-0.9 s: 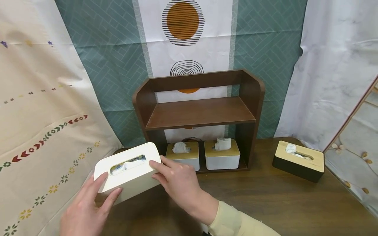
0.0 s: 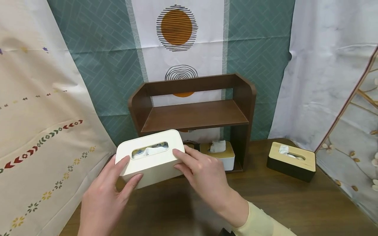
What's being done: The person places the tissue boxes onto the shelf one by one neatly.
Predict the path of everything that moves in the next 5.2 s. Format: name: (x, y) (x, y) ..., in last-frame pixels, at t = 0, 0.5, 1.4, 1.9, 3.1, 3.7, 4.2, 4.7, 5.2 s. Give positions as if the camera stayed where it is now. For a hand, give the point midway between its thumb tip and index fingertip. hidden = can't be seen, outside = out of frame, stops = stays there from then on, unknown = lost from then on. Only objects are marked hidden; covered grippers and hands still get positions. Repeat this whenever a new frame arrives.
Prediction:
cream tissue box: (151, 158) (161, 145) (172, 119) (171, 115) (170, 110) stops
left hand: (132, 169) (143, 153) (154, 121) (155, 116) (154, 109) (154, 107) (153, 107) (154, 115) (158, 131)
right hand: (172, 160) (183, 147) (192, 118) (189, 113) (185, 106) (184, 105) (184, 105) (189, 110) (196, 126)

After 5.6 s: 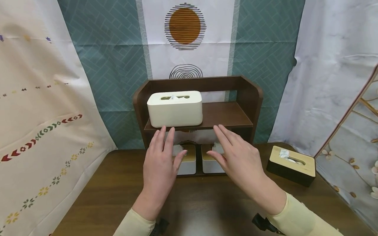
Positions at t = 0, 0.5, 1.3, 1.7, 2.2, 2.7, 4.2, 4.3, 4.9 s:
left hand: (178, 141) (200, 153) (233, 166) (246, 170) (261, 172) (268, 172) (273, 166) (272, 166) (275, 169)
right hand: (210, 141) (225, 154) (255, 167) (268, 170) (282, 171) (291, 171) (301, 174) stops

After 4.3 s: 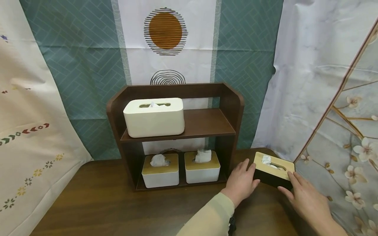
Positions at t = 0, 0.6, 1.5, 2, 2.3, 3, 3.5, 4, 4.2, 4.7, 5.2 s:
black tissue box with wooden lid: (273, 170) (273, 170) (274, 170) (274, 173) (273, 175) (272, 180) (269, 185) (266, 188) (265, 189) (258, 193) (249, 197)
left hand: (256, 173) (258, 175) (259, 175) (258, 179) (258, 181) (253, 187) (251, 192) (249, 197) (247, 198) (239, 204) (234, 211)
right hand: (283, 180) (282, 180) (283, 181) (283, 182) (283, 185) (282, 190) (281, 194) (279, 197) (277, 198) (272, 203) (263, 206)

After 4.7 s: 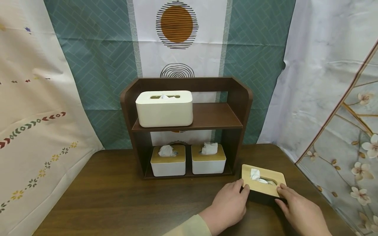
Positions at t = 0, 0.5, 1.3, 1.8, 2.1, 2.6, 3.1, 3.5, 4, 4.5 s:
black tissue box with wooden lid: (263, 185) (254, 188) (242, 190) (238, 190) (238, 191) (238, 191) (237, 191) (237, 183) (234, 168) (231, 151)
left hand: (244, 195) (238, 201) (228, 200) (221, 197) (221, 195) (220, 196) (221, 195) (221, 188) (215, 175) (210, 159)
right hand: (276, 196) (266, 199) (255, 202) (252, 201) (252, 200) (253, 200) (254, 199) (258, 191) (256, 176) (254, 157)

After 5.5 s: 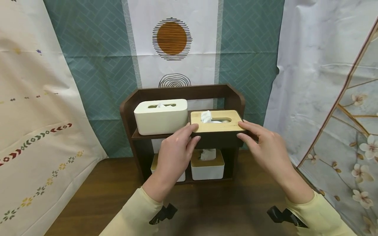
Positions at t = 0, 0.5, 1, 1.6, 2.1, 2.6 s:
black tissue box with wooden lid: (217, 129) (214, 127) (213, 124) (212, 120) stops
left hand: (198, 132) (196, 128) (196, 124) (196, 121) stops
right hand: (237, 129) (234, 125) (232, 123) (229, 119) (229, 117) (228, 116)

